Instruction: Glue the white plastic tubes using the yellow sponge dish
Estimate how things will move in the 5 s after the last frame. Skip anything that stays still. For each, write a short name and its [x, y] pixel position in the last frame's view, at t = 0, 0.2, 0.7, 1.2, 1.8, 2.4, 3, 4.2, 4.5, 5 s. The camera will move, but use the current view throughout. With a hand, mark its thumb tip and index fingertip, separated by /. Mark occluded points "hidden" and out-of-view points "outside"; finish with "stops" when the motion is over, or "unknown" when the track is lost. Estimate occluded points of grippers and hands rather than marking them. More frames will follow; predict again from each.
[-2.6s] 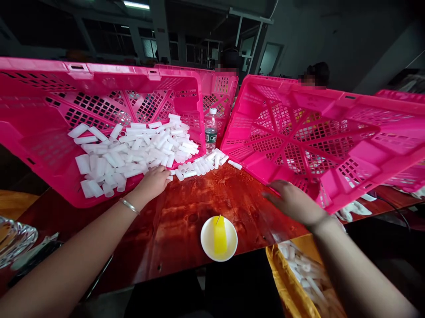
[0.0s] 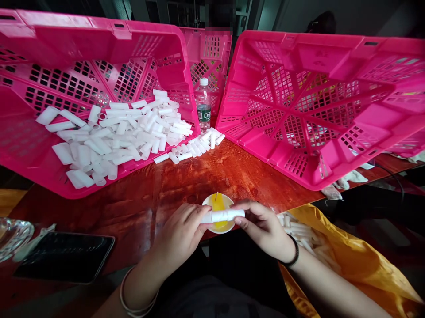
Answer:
wide white plastic tube: [209, 217] [224, 227] hidden hidden hidden hidden hidden hidden hidden hidden
slim white plastic tube: [230, 215] [231, 225] hidden hidden hidden hidden hidden hidden hidden hidden
wide white plastic tube: [161, 158] [161, 158] [163, 157] [168, 176] [180, 207] [204, 215] [202, 214] [214, 225] [253, 267] hidden
slim white plastic tube: hidden hidden hidden [213, 136] [240, 168] [228, 216] [225, 221] [229, 223] [274, 258] hidden
wide white plastic tube: hidden hidden hidden [170, 159] [170, 159] [170, 159] [170, 159] [170, 159] [170, 159] [139, 182]
slim white plastic tube: hidden hidden hidden hidden [227, 158] [227, 158] [227, 158] [227, 158] [227, 158] [249, 154]
left hand: [206, 222]/[211, 211] [224, 231]/[226, 229] [160, 160]/[163, 156] [170, 181]/[171, 177] [176, 209]/[185, 201] [216, 239]/[210, 208] [216, 237]/[209, 210] [212, 229]/[214, 221] [211, 256]/[212, 244] [78, 210]/[93, 205]
right hand: [236, 219]/[232, 212] [229, 216]/[236, 227] [265, 193]/[267, 179] [211, 142]/[213, 140] [241, 167]/[242, 166] [239, 219]/[231, 216] [237, 224]/[231, 221] [232, 219]/[232, 224] [261, 253]/[262, 261] [243, 149]/[248, 156]

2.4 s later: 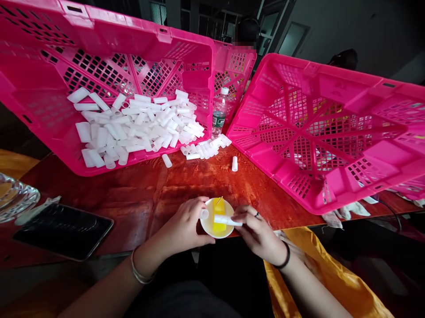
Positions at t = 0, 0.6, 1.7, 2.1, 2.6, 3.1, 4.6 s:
wide white plastic tube: [204, 215] [203, 213] [216, 225] [250, 273] hidden hidden hidden
slim white plastic tube: [227, 221] [224, 225] [229, 226] [272, 268] hidden hidden hidden
wide white plastic tube: [167, 161] [167, 161] [167, 161] [167, 161] [138, 175] [109, 190] [204, 210]
slim white plastic tube: [234, 163] [234, 163] [234, 163] [234, 163] [255, 165] [231, 217] [221, 226]
left hand: [211, 242]/[211, 209] [211, 239]/[210, 211] [211, 229]/[214, 222] [209, 254]/[210, 244] [86, 186]/[99, 184] [111, 189]/[114, 188] [212, 233]/[207, 205]
right hand: [238, 226]/[230, 221] [235, 230]/[230, 226] [233, 223]/[232, 228] [259, 260]/[258, 270] [251, 159]/[254, 167] [241, 224]/[231, 210] [236, 231]/[228, 229]

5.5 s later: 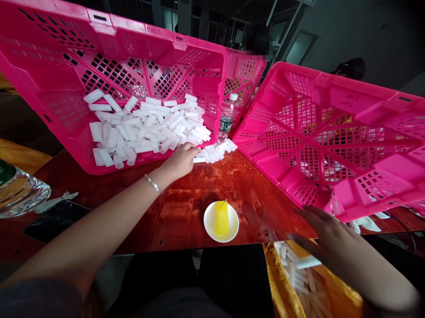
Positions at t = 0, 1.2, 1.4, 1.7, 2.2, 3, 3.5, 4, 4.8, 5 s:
wide white plastic tube: [199, 160] [209, 216] [208, 219] [208, 219] [209, 217] [269, 294] hidden hidden hidden hidden
slim white plastic tube: hidden [227, 214] [229, 217] [229, 224] [227, 230] [291, 297] hidden hidden hidden hidden
wide white plastic tube: hidden [166, 163] [166, 163] [166, 163] [166, 163] [166, 163] [144, 172] [187, 201] [211, 216] [211, 216]
slim white plastic tube: hidden [222, 178] [222, 178] [222, 178] [222, 178] [222, 178] [193, 183] [239, 214] [234, 222] [232, 227]
left hand: [194, 163]/[204, 158] [219, 251]/[216, 213] [218, 250]/[215, 213] [219, 249]/[215, 213] [219, 246]/[215, 213] [234, 277]/[233, 255] [145, 175]/[142, 171] [183, 205]/[189, 197] [218, 249]/[216, 210] [218, 250]/[216, 211]
right hand: [278, 210]/[277, 201] [238, 219]/[228, 214] [237, 223]/[230, 217] [237, 230]/[231, 224] [241, 239]/[233, 241] [283, 299]/[279, 297] [199, 181]/[190, 179] [245, 222]/[236, 214] [238, 228]/[230, 220] [239, 231]/[231, 226]

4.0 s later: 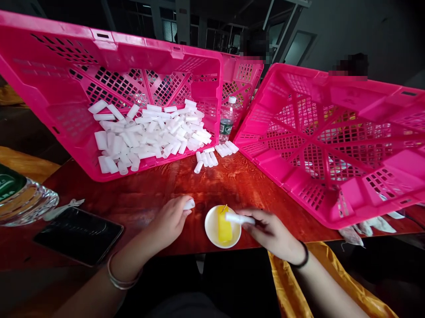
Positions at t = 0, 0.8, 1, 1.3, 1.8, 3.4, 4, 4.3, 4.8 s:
wide white plastic tube: [189, 205] [213, 220] [213, 220] [212, 219] [209, 214] hidden hidden hidden hidden
slim white plastic tube: [240, 218] [235, 226] [233, 231] [234, 233] [233, 229] hidden hidden hidden hidden
wide white plastic tube: hidden hidden hidden hidden hidden [184, 197] [210, 218] stops
slim white plastic tube: hidden hidden hidden hidden hidden [240, 180] [232, 222] [226, 229] [229, 234]
left hand: [185, 209]/[191, 201] [221, 254]/[219, 213] [222, 255]/[219, 214] [220, 252]/[219, 213] [214, 232]/[214, 213] [183, 202]/[187, 197] [218, 250]/[216, 211] stops
right hand: [248, 226]/[238, 217] [241, 231]/[232, 223] [242, 235]/[234, 230] [242, 238]/[237, 234] [244, 238]/[240, 236] [242, 178]/[246, 184] [238, 227]/[231, 223] [238, 236]/[230, 232] [239, 238]/[234, 234]

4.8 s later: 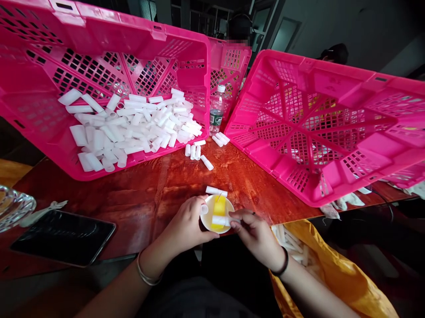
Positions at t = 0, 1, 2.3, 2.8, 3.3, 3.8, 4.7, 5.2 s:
wide white plastic tube: [204, 209] [244, 270] hidden hidden hidden hidden hidden hidden
wide white plastic tube: [188, 150] [188, 150] [185, 176] [173, 207] [209, 213] [208, 213] [256, 293] hidden
slim white plastic tube: [216, 192] [216, 192] [232, 216] [227, 210] [228, 219] [229, 222] hidden hidden
left hand: [215, 235]/[210, 202] [254, 277]/[252, 294] [182, 177]/[189, 172] [168, 209]/[176, 204] [215, 241]/[212, 212] [216, 237]/[214, 208] [260, 300]/[256, 299] [221, 237]/[212, 186]
right hand: [233, 223]/[228, 220] [250, 266]/[240, 267] [243, 217]/[238, 208] [234, 214]/[228, 207] [235, 224]/[230, 222] [236, 229]/[230, 219] [266, 278]/[256, 280] [222, 200]/[218, 195]

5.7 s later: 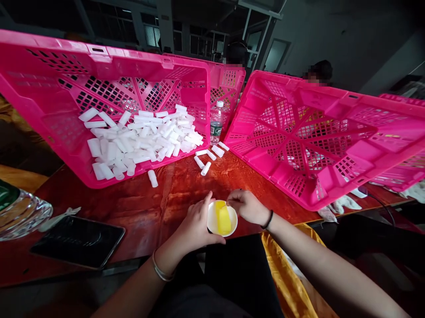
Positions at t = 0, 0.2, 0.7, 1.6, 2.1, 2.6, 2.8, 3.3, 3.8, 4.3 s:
thin wooden toothpick: [227, 204] [229, 205] [232, 202] [232, 227] [227, 215] [223, 205] stops
slim white plastic tube: [153, 178] [153, 178] [153, 178] [153, 178] [153, 178] [113, 212] [176, 196] [205, 166] stops
slim white plastic tube: [206, 168] [206, 168] [206, 168] [206, 168] [206, 168] [203, 172] [206, 172] [254, 180] [235, 211] [227, 207]
wide white plastic tube: hidden hidden hidden hidden hidden hidden hidden hidden [183, 202] [206, 214]
left hand: [224, 244]/[214, 191] [225, 245]/[213, 191] [223, 241]/[214, 192] [222, 241]/[210, 190] [174, 201]/[163, 179] [126, 199]/[124, 194] [180, 189]/[178, 188] [117, 149]/[113, 140] [183, 202]/[182, 200] [217, 238]/[210, 212]
right hand: [229, 201]/[227, 208] [228, 202]/[228, 208] [236, 200]/[238, 203] [243, 223]/[240, 231] [224, 203]/[224, 208] [206, 172]/[201, 173] [208, 175]/[206, 179] [260, 174]/[262, 177] [242, 216]/[234, 206] [235, 211]/[228, 201]

